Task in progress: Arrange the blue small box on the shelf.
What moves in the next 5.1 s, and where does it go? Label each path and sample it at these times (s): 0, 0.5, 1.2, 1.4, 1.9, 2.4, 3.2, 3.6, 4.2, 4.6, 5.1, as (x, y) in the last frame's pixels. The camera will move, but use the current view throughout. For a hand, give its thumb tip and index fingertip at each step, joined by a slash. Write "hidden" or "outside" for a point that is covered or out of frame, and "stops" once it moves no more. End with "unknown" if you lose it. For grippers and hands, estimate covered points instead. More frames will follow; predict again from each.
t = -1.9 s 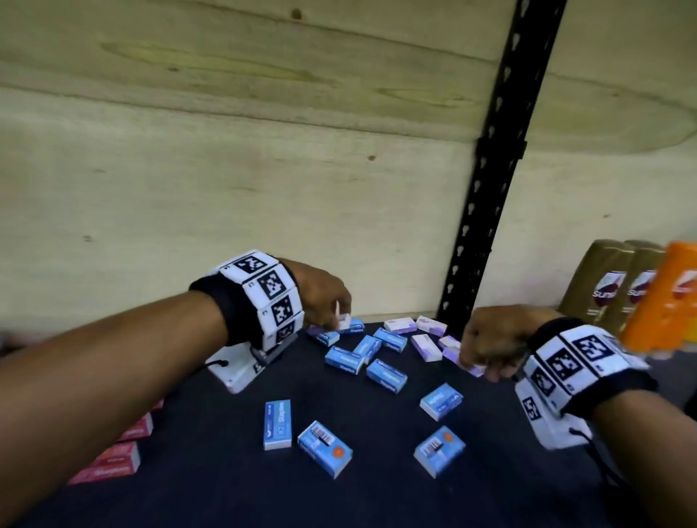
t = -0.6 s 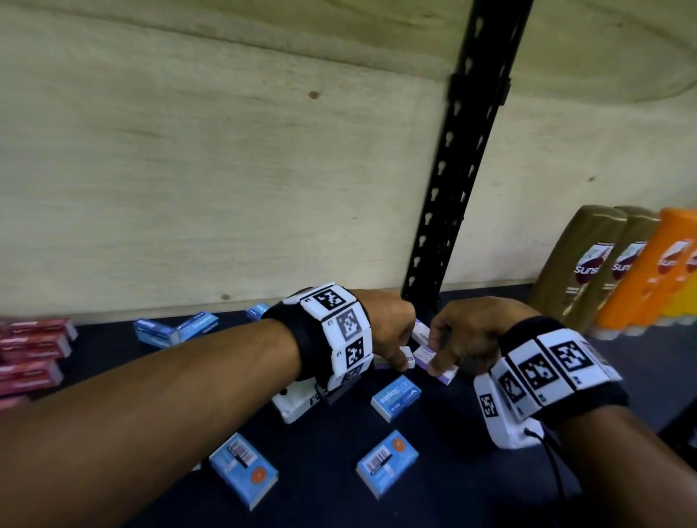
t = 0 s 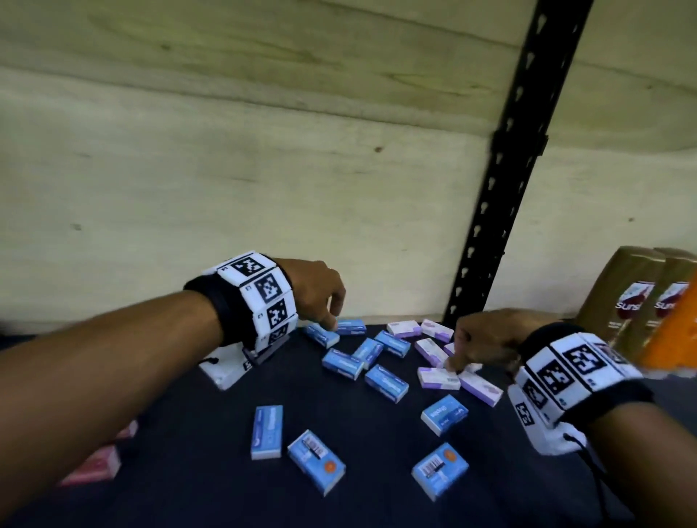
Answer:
small blue staples box: (235, 340) (235, 340) (223, 330) (228, 328) (234, 327) stops
small blue staples box: (267, 431) (267, 431) (267, 431) (267, 431) (267, 431) (272, 432) (250, 381) (230, 370) (234, 352) stops
small blue staples box: (321, 334) (321, 334) (321, 334) (321, 334) (321, 334) (316, 339) (307, 345) (298, 346) (283, 342) (273, 343) (279, 342)
left hand: (341, 327)/(335, 312) (218, 329)/(236, 318) (218, 318)/(214, 317) (223, 314)/(216, 311) (224, 322)/(220, 303) (270, 442)/(271, 401) (249, 388)/(264, 361) (228, 379)/(240, 355) (226, 358)/(238, 340) (234, 349)/(245, 333) (225, 350)/(228, 339)
right hand: (442, 363)/(463, 356) (312, 329)/(309, 319) (279, 342)/(277, 324) (286, 330)/(288, 317) (305, 330)/(313, 312) (324, 355)/(326, 327) (308, 345)/(303, 328) (302, 351)/(295, 340) (291, 345)/(287, 331) (280, 348)/(281, 333) (282, 344)/(285, 330)

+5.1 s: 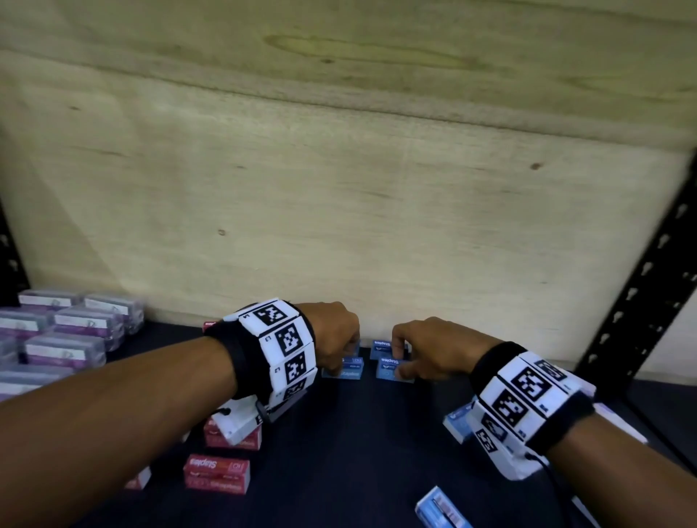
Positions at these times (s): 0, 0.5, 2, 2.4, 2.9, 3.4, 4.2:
small blue staples box: (441, 511) (441, 511) (348, 402) (348, 390) (355, 393) (347, 394) (349, 390)
small blue staples box: (460, 421) (460, 421) (429, 402) (411, 397) (410, 398) (402, 398) (398, 396)
left hand: (337, 369)/(340, 356) (376, 399)/(380, 378) (349, 401)/(348, 395) (340, 399)/(329, 386) (349, 398)/(368, 382) (343, 400)/(339, 378) (340, 394)/(328, 372)
right hand: (393, 371)/(397, 356) (441, 385)/(431, 371) (435, 410)/(436, 393) (417, 405)/(419, 387) (428, 409)/(431, 398) (419, 408)/(419, 391) (416, 402)/(416, 384)

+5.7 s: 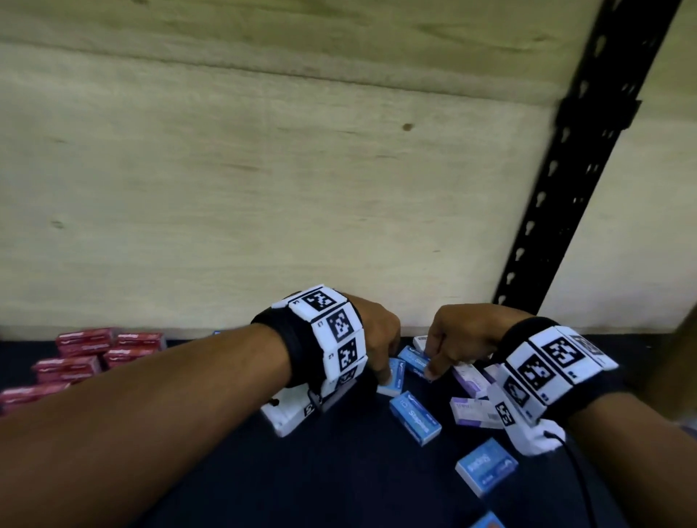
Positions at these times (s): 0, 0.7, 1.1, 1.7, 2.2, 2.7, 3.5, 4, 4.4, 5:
small blue staples box: (393, 377) (387, 367) (287, 379) (209, 442) (213, 441) (225, 437) stops
small blue staples box: (415, 360) (416, 364) (356, 377) (293, 431) (286, 426) stops
small blue staples box: (415, 417) (415, 417) (415, 417) (415, 417) (415, 417) (415, 417) (415, 417) (417, 419) (411, 421) (345, 463)
small blue staples box: hidden hidden (353, 355) (353, 355) (353, 355) (353, 355) (371, 341) (414, 343) (448, 341) (418, 384)
left hand: (389, 370)/(391, 354) (388, 363)/(386, 347) (273, 381)/(270, 363) (193, 449)/(181, 425) (200, 435)/(176, 424) (210, 418)/(199, 394) (348, 372)/(347, 364) (407, 407)/(419, 383) (401, 420)/(406, 387) (336, 453)/(330, 418)
right hand: (422, 377)/(431, 367) (424, 375)/(438, 369) (369, 388)/(373, 370) (302, 439)/(305, 416) (297, 432)/(299, 407) (341, 413)/(339, 393) (381, 353)/(369, 332) (420, 356)/(417, 340) (457, 346)/(455, 336) (424, 377)/(421, 370)

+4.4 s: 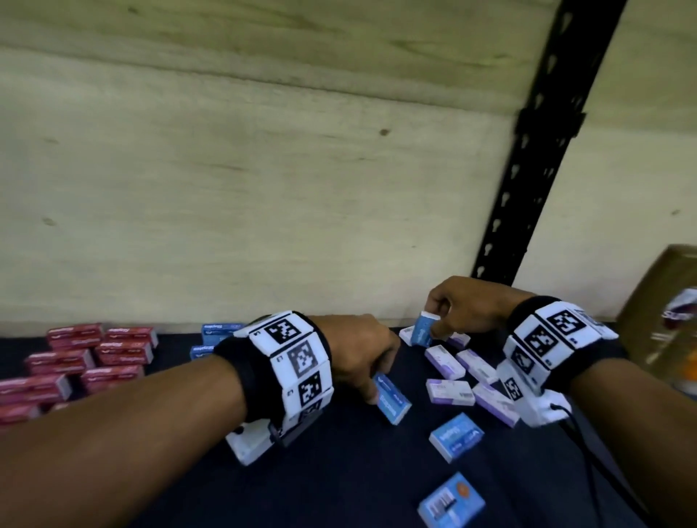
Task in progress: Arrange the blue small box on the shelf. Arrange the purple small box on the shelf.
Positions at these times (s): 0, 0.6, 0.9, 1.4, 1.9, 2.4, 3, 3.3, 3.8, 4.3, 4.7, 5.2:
small blue staples box: (390, 398) (337, 417) (223, 461) (208, 453) (212, 437) stops
small blue staples box: (424, 329) (397, 361) (326, 422) (284, 446) (277, 428) stops
small blue staples box: (451, 502) (451, 502) (451, 502) (451, 502) (451, 502) (456, 491) (402, 493) (363, 483) (313, 495) (183, 483) (203, 489) (218, 482)
small blue staples box: (456, 437) (456, 437) (456, 437) (456, 437) (456, 437) (457, 435) (446, 435) (428, 442) (389, 459) (305, 479) (310, 478) (291, 480)
left hand: (381, 400)/(386, 371) (322, 427)/(316, 397) (198, 479)/(195, 443) (183, 469)/(177, 435) (200, 459)/(188, 411) outside/(408, 487) (388, 518)/(375, 507) (357, 484)/(325, 502) (283, 526)/(284, 497) (169, 515)/(182, 494) outside/(187, 490) (177, 520)/(177, 482)
right hand: (432, 334)/(431, 325) (401, 359)/(398, 354) (333, 426)/(323, 413) (288, 458)/(282, 438) (354, 411)/(349, 395) (483, 455)/(448, 420) (467, 467)/(458, 422) (445, 459)/(436, 430) (388, 467)/(383, 450) (302, 496)/(294, 474) (311, 512)/(316, 472) (297, 501)/(305, 477)

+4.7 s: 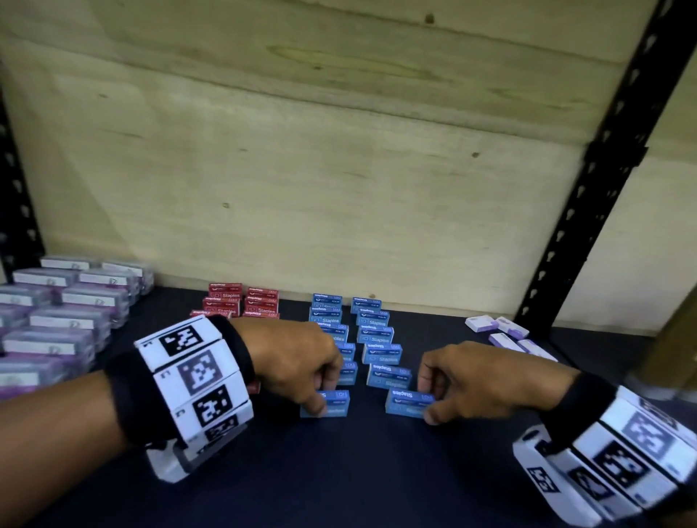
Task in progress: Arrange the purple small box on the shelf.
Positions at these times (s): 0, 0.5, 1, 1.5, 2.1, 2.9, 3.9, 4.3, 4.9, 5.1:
small blue staples box: (327, 404) (337, 401) (326, 386) stops
small blue staples box: (409, 404) (396, 403) (387, 383) stops
small purple and white box: (481, 323) (481, 323) (481, 323) (481, 323) (486, 321) (455, 324) (446, 325) (452, 319) (454, 315) (458, 314)
small purple and white box: (512, 328) (512, 328) (512, 328) (512, 328) (513, 325) (513, 325) (490, 319) stops
left hand: (331, 411)/(334, 390) (332, 404)/(326, 384) (386, 354)/(370, 339) (464, 318)/(450, 308) (484, 332)/(469, 314) (449, 320)/(438, 315) (442, 317)/(446, 316) (442, 319)/(424, 312) (441, 322)/(443, 302) (438, 318)/(446, 288)
right hand: (420, 418)/(420, 395) (410, 408)/(415, 394) (465, 355)/(468, 346) (512, 334)/(521, 331) (510, 335)/(515, 328) (505, 325)/(500, 313) (495, 326)/(492, 316) (494, 325)/(495, 316) (495, 325)/(501, 319) (498, 325)/(515, 328)

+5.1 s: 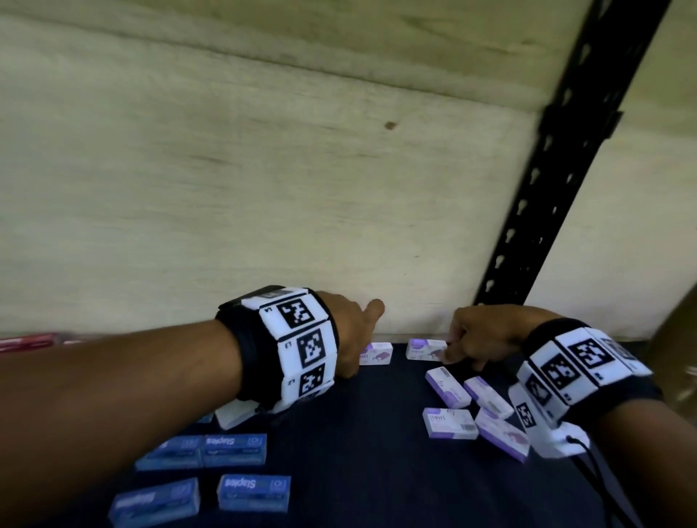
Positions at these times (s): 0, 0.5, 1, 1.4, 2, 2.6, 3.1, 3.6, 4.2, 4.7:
small purple and white box: (450, 424) (452, 423) (418, 421) (389, 402) (371, 379) hidden hidden hidden hidden hidden
small purple and white box: (448, 388) (455, 388) (444, 382) (451, 384) (439, 381) (437, 371) stops
small purple and white box: (488, 397) (488, 397) (488, 397) (488, 397) (488, 397) (491, 397) (509, 391) (502, 389) (490, 402) (467, 401)
small purple and white box: (502, 434) (502, 434) (502, 434) (502, 434) (502, 434) (502, 434) (500, 434) (486, 438) (418, 438) (404, 438)
left hand: (356, 358)/(369, 312) (449, 433)/(413, 400) (405, 411)/(386, 402) (380, 388)/(365, 391) (356, 373)/(343, 364) (388, 379)/(372, 361) (484, 425)/(488, 403) (474, 434)/(475, 410) (409, 451)/(399, 418) (394, 452)/(385, 418)
right hand: (435, 359)/(458, 358) (440, 399)/(472, 384) (448, 402)/(450, 376) (455, 389)/(450, 371) (449, 378)/(431, 368) (466, 380)/(499, 365) (506, 384)/(502, 379) (501, 382)/(488, 374) (496, 399)/(477, 395) (481, 416)/(473, 409)

